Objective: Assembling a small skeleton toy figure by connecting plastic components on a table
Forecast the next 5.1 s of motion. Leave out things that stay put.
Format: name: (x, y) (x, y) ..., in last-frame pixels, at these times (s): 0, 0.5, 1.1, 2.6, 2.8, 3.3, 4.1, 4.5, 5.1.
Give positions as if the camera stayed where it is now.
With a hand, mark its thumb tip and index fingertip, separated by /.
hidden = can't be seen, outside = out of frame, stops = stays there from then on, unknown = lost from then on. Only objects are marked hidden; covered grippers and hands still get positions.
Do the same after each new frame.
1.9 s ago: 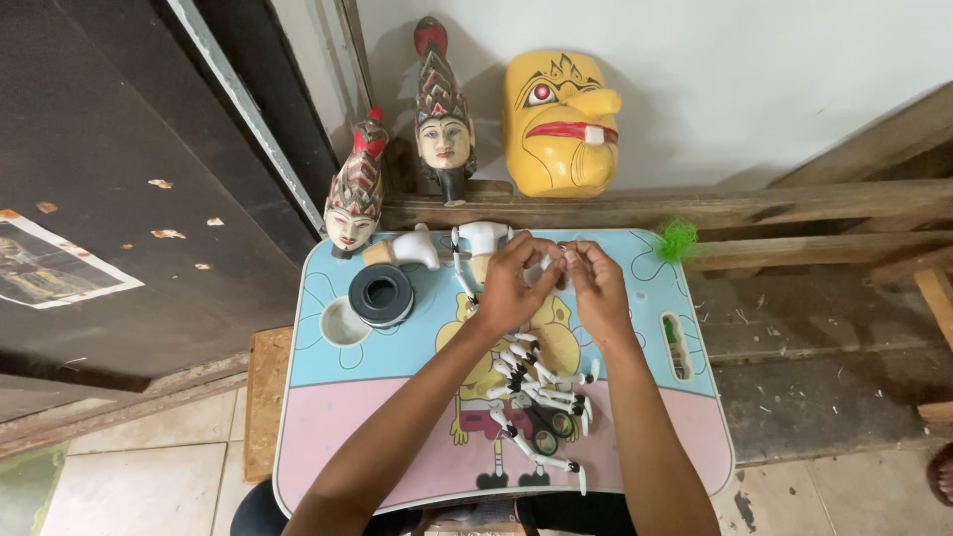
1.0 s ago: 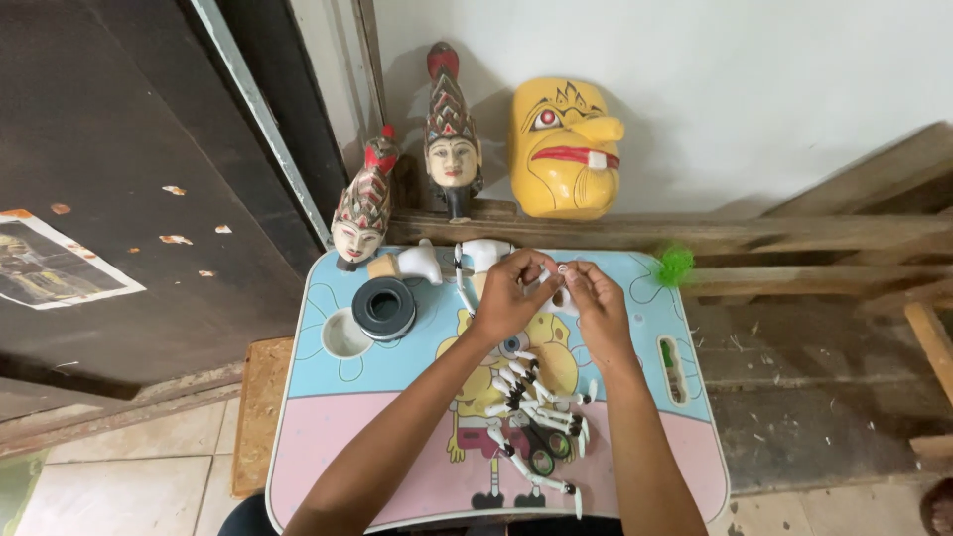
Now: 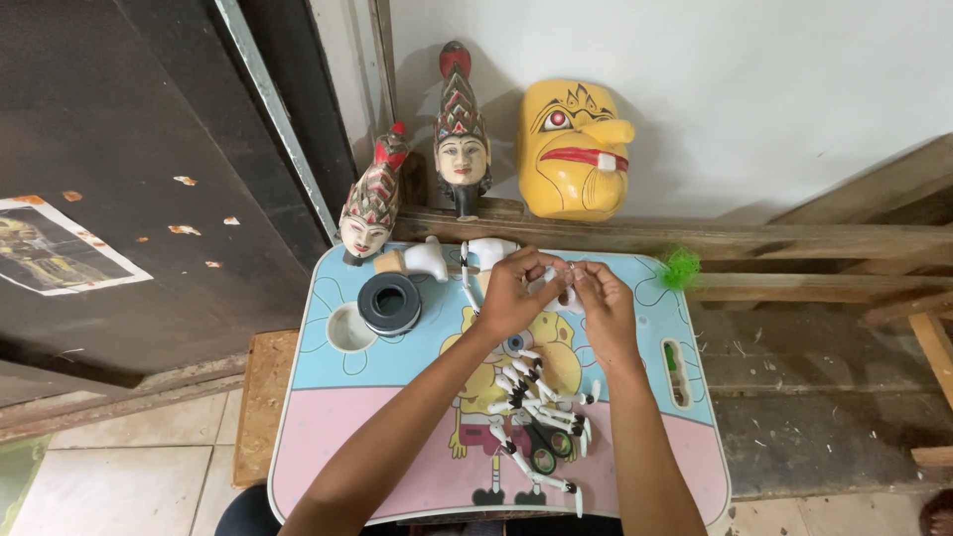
white puppet torso piece: (567, 299) (567, 299) (567, 299) (565, 290) (559, 286) (575, 282) (571, 311) (557, 318) (564, 318)
thin white string: (569, 268) (563, 267) (561, 268) (553, 265) (546, 257) (536, 269) hidden hidden (524, 306)
left hand: (564, 277)/(564, 268) (560, 267)/(562, 265) (558, 266)/(560, 267) (548, 258)/(554, 261) (540, 248)/(546, 251) (515, 234)/(514, 225) (518, 312)/(517, 318) (523, 308)/(524, 309) (518, 304)/(520, 305)
right hand: (577, 272)/(566, 270) (572, 273)/(566, 264) (563, 280)/(561, 272) (550, 289)/(563, 262) (537, 297)/(557, 264) (561, 291)/(567, 261) (562, 305)/(559, 286) (529, 312)/(524, 296) (530, 309)/(526, 303)

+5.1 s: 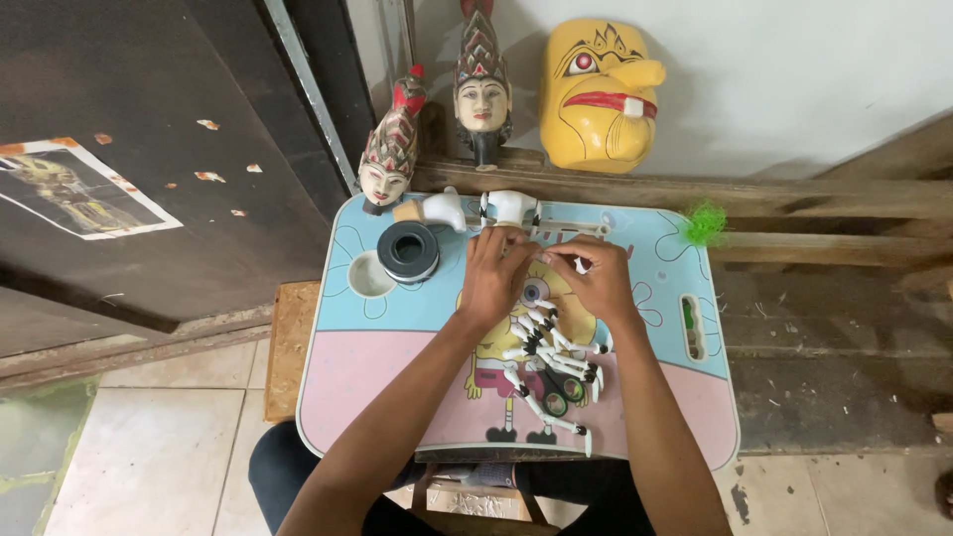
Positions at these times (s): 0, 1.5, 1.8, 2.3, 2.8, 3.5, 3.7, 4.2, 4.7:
thin white string: (541, 253) (554, 249) stops
white jointed puppet arm with black bands: hidden (555, 313) (543, 297) (540, 299) (534, 276) (530, 255) (531, 261) (535, 269) (538, 276)
bunch of white jointed puppet arms: (551, 342) (546, 324) (529, 319) stops
left hand: (535, 252)/(537, 252) (547, 335)/(548, 301) (542, 301)/(537, 291) (512, 312)/(517, 282) (511, 270)/(521, 265) (523, 255)/(522, 239) (523, 246)/(523, 237) (543, 246)/(542, 232) (545, 251)/(553, 232)
right hand: (547, 256)/(543, 250) (555, 250)/(552, 246) stops

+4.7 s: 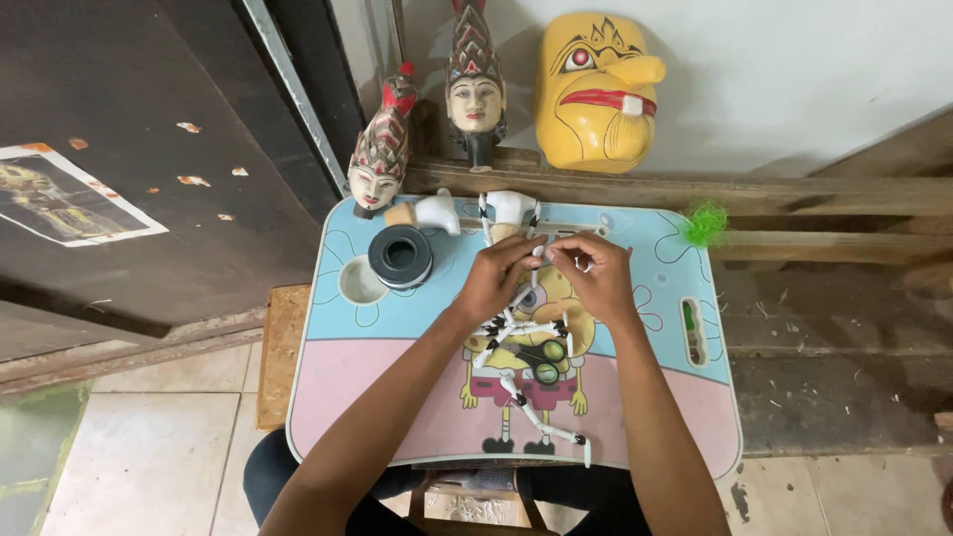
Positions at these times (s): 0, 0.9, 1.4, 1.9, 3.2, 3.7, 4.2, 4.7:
left hand: (540, 258)/(548, 238) (538, 256)/(540, 245) (541, 261)/(543, 250) (543, 261)/(544, 255) (553, 270)/(546, 260) (547, 272)/(547, 262) (537, 258)/(550, 254) (537, 255)/(542, 255)

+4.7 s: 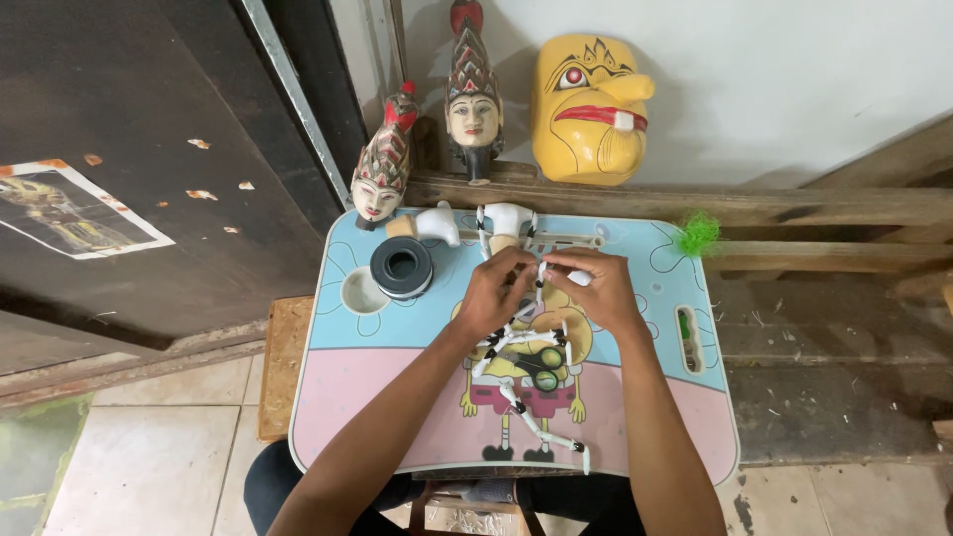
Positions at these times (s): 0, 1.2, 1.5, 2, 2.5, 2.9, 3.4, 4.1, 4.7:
white puppet torso piece: (578, 277) (574, 286) (576, 283) (575, 270) (564, 263) (559, 262) (561, 265) (567, 268) (572, 270)
white jointed puppet arm with black bands: (536, 299) (524, 302) (556, 274) (558, 276) (569, 295) (573, 302) (573, 303) (567, 314) (575, 302)
left hand: (533, 265)/(538, 265) (536, 235)/(548, 237) (565, 279)/(566, 254) (561, 282)/(554, 273) (551, 278)/(560, 272) (552, 269)/(550, 252) (558, 267)/(556, 256) (546, 259)/(552, 265) (553, 266)/(557, 265)
right hand: (547, 275)/(545, 254) (558, 263)/(553, 265) (567, 254)/(558, 251) (575, 246)/(568, 242) (581, 242)/(579, 238) (567, 253)/(565, 244) (569, 249)/(566, 246) (545, 268)/(544, 264) (570, 252)/(570, 247)

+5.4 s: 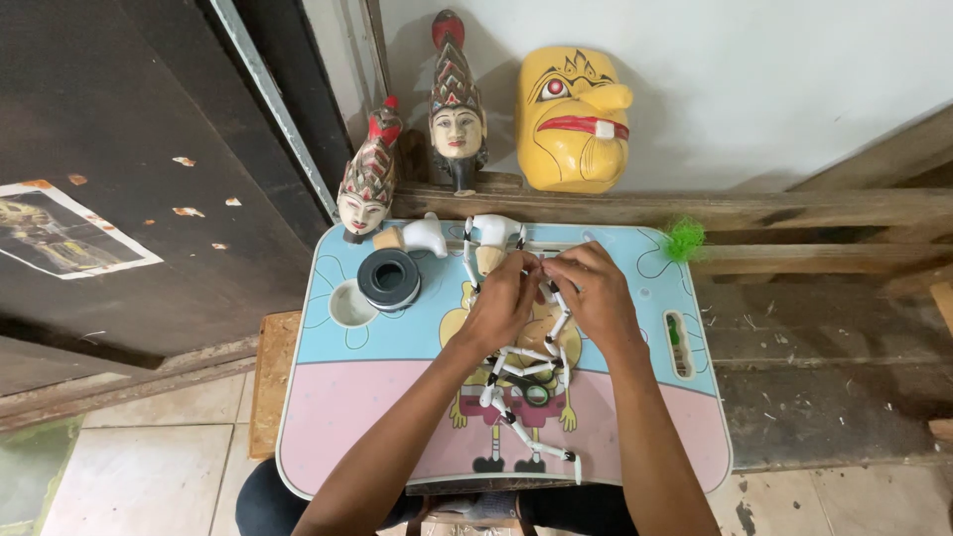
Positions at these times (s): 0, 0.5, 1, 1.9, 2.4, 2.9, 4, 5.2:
white jointed puppet arm with black bands: (563, 314) (562, 316) (561, 314) (553, 313) (551, 311) (551, 317) (551, 321) (543, 329)
left hand: (538, 273)/(541, 271) (531, 267)/(531, 264) (540, 277)/(538, 269) (503, 248)/(514, 250) (504, 249)/(513, 251) (506, 254)/(508, 256) (508, 253)/(508, 256) (517, 267)/(520, 267)

